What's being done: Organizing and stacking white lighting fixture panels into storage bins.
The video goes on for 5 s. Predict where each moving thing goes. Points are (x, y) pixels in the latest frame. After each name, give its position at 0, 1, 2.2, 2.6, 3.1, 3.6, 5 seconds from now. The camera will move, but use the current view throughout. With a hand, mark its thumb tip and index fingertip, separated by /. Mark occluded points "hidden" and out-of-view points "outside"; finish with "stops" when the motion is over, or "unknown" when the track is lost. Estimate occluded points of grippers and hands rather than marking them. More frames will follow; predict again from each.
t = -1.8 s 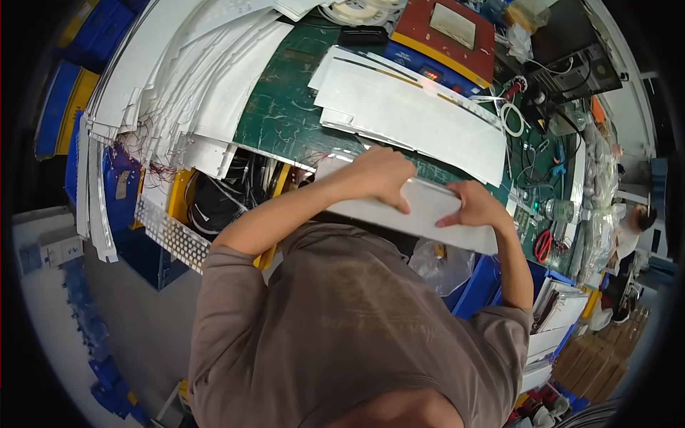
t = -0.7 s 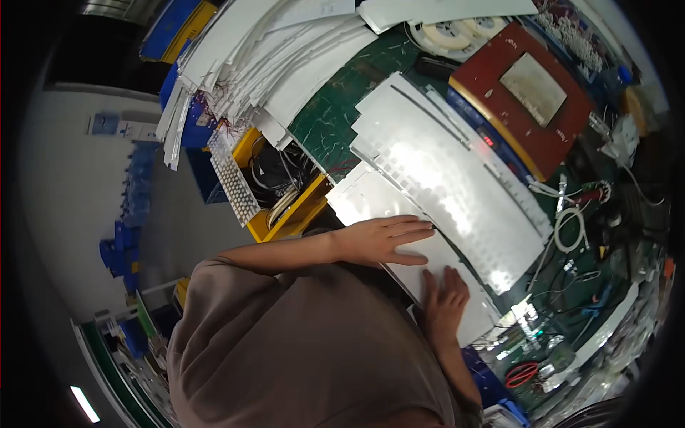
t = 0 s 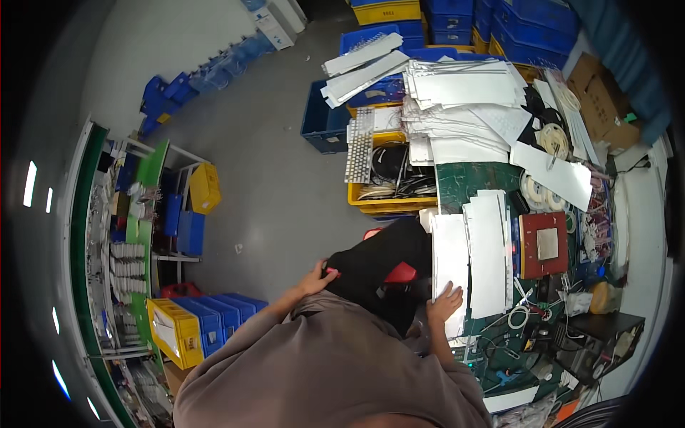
stack of long perforated white panels: (369, 77) (369, 77) (370, 81) (378, 89) (374, 87) (371, 86) (389, 71)
left hand: (334, 272)/(328, 266) (138, 173)/(139, 154) (333, 91)/(338, 87) (359, 89)/(365, 85) (352, 89)/(359, 82) (349, 92)/(356, 84) (355, 95)/(358, 85)
right hand: (431, 300)/(452, 283) (369, 287)/(380, 285) (365, 102)/(368, 109) (372, 101)/(377, 111) (371, 97)/(375, 101) (372, 97)/(376, 100) (357, 97)/(367, 102)

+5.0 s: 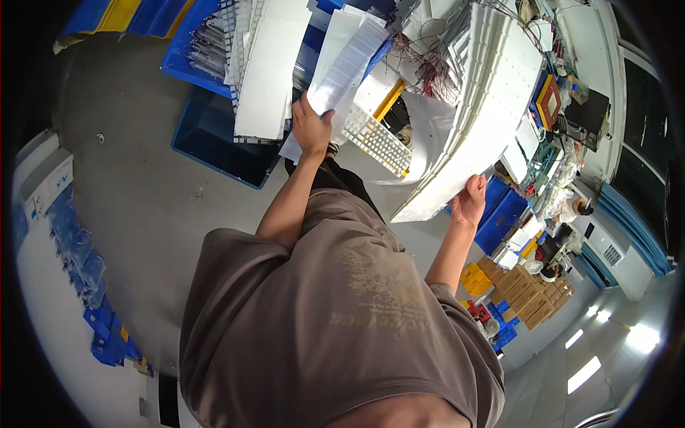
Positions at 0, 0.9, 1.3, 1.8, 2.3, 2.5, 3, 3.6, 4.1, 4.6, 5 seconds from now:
stack of long perforated white panels: (487, 118) (526, 207) (523, 220) (518, 225) (512, 199) (500, 183) (492, 173) (444, 157) (502, 203) (509, 223) (508, 233)
narrow bluish strip: (340, 73) (332, 103) (386, 116) (397, 142) (377, 140) stops
flexible glossy white sheets: (428, 139) (453, 199) (458, 206) (454, 214) (448, 192) (430, 167) (400, 144) (380, 102) (522, 208) (355, 119) (335, 84)
left hand: (327, 113)/(308, 95) (319, 104)/(312, 99) (377, 133)/(374, 123) (400, 157)/(400, 153) (357, 149)/(361, 146) (354, 130)/(358, 128) (409, 125)/(424, 118) (395, 157)/(403, 129) (439, 215)/(457, 192) (329, 140)/(335, 103) (320, 71)/(314, 58)
right hand: (474, 173)/(474, 162) (479, 236)/(481, 223) (480, 242)/(482, 231) (480, 247)/(482, 240) (477, 222)/(478, 213) (471, 198)/(472, 186) (454, 193)/(455, 169) (434, 187)/(435, 163) (437, 182)/(436, 150) (471, 200)/(469, 185) (469, 224)/(471, 209)

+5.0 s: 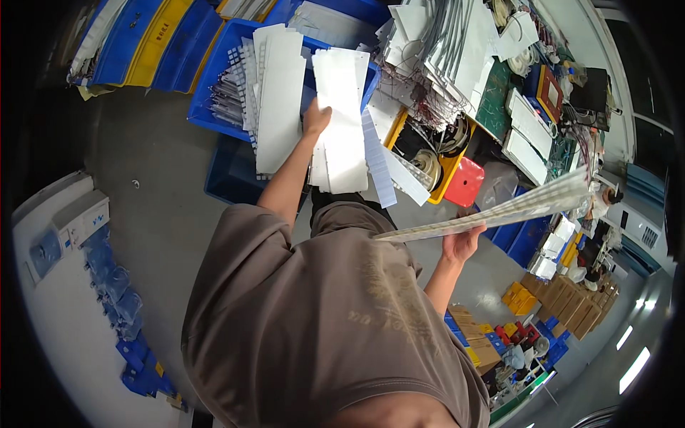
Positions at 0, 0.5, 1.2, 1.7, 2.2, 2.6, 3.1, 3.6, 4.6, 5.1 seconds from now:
stack of long perforated white panels: (498, 214) (498, 205) (497, 229) (498, 229) (497, 217) (493, 221) (494, 229) (490, 228) (491, 221) (478, 209)
smooth white reflector panel: (280, 98) (286, 92) (278, 97) (274, 100) (247, 118) (269, 111) (322, 123) (279, 134) (215, 126) (302, 137)
left hand: (328, 110)/(322, 100) (304, 113)/(279, 100) (298, 126)/(264, 105) (286, 124)/(258, 103) (209, 150)/(256, 103) (220, 169)/(272, 114) (279, 161)/(334, 126) (254, 174)/(294, 132) (214, 157)/(230, 128) (284, 186)/(324, 127)
right hand: (482, 229)/(482, 214) (482, 221)/(477, 208) (482, 242)/(482, 228) (485, 245)/(482, 231) (486, 233)/(485, 220) (481, 233)/(481, 220) (484, 241)/(483, 230) (482, 241)/(482, 230) (482, 235)/(482, 222) (478, 227)/(475, 214)

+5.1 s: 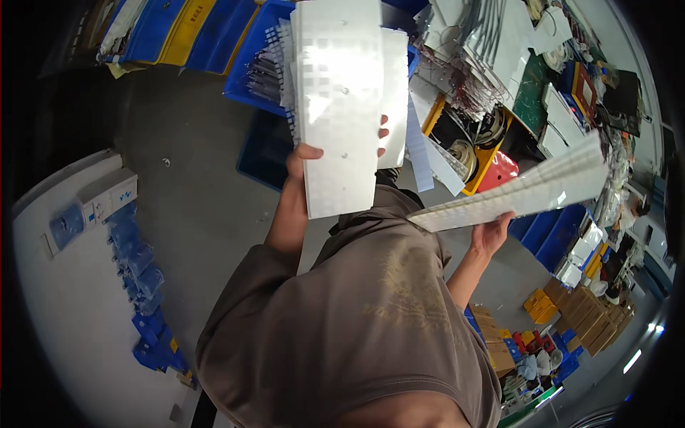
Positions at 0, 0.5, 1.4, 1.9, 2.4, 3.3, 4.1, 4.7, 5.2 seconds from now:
stack of long perforated white panels: (514, 197) (516, 194) (520, 252) (530, 274) (529, 274) (528, 187) (524, 188) (522, 189) (519, 192)
smooth white reflector panel: (340, 107) (395, 92) (471, 180) (481, 164) (458, 140) stops
bundle of translucent grid strips: (316, 75) (316, 75) (316, 75) (316, 75) (316, 75) (314, 81) (266, 93) (296, 82) (291, 76)
left hand: (321, 153)/(363, 98) (372, 146)/(362, 100) (458, 195)/(450, 187) (461, 175)/(476, 158) (439, 147)/(457, 134) (332, 95)/(301, 79) (268, 95)/(268, 84) (324, 85)/(291, 84) (308, 83)/(279, 81)
right hand: (513, 217)/(510, 202) (508, 214)/(505, 201) (513, 263)/(512, 251) (523, 284)/(522, 275) (522, 286)/(522, 276) (528, 205)/(523, 190) unknown

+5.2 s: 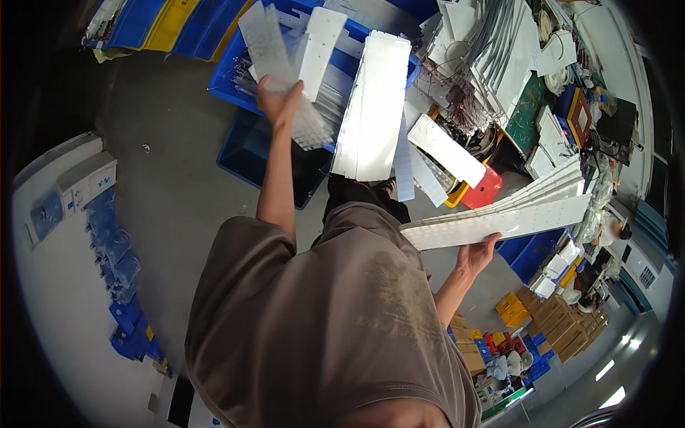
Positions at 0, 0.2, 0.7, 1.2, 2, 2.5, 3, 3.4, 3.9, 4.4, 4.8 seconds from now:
stack of long perforated white panels: (503, 217) (501, 215) (501, 208) (498, 206) (500, 203) (498, 212) (495, 216) (495, 215) (494, 201) stops
flexible glossy white sheets: (374, 107) (374, 107) (374, 107) (374, 107) (374, 107) (379, 106) (379, 107) (381, 101) (266, 73) (242, 44) (242, 45)
bundle of translucent grid strips: (281, 75) (260, 95) (246, 107) (249, 61) (247, 40) (243, 49) stops
left hand: (298, 84)/(268, 79) (268, 97)/(254, 84) (220, 121)/(256, 81) (257, 85)/(243, 55) (254, 65)/(242, 39) (371, 128)/(353, 108) (379, 128)/(353, 114) (374, 127)/(361, 111) (266, 60)/(262, 22) (217, 53)/(220, 39) (220, 59)/(221, 42)
right hand: (498, 237)/(496, 221) (497, 234)/(495, 219) (496, 227)/(493, 211) (496, 226)/(492, 210) (489, 224)/(485, 212) (486, 231)/(483, 219) (488, 237)/(484, 223) (491, 233)/(488, 217) (490, 220)/(485, 205) stops

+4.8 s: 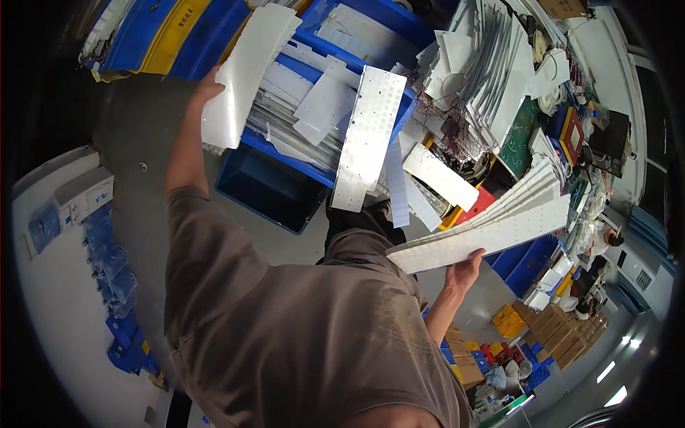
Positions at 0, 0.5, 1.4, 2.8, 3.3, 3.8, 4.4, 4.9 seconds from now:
stack of long perforated white panels: (490, 230) (490, 214) (483, 218) (235, 57) (252, 69) (242, 72) (247, 72) (247, 72)
flexible glossy white sheets: (244, 75) (263, 73) (263, 73) (263, 73) hidden hidden hidden hidden
single perforated white panel: (367, 137) (367, 137) (367, 137) (367, 137) (367, 137) (367, 137) (369, 129) (273, 132)
left hand: (222, 86)/(223, 68) (293, 110)/(290, 94) (413, 177)/(417, 160) (250, 66)/(216, 42) (259, 80)/(239, 50) (251, 92)/(230, 58) (342, 148)/(331, 135) (236, 154)/(235, 141)
right hand: (482, 251)/(477, 239) (474, 242)/(468, 229) (463, 246)/(458, 233) (393, 218)/(395, 210) (407, 274)/(405, 274) (403, 271)/(401, 271) (396, 220)/(395, 220) (402, 233)/(401, 233)

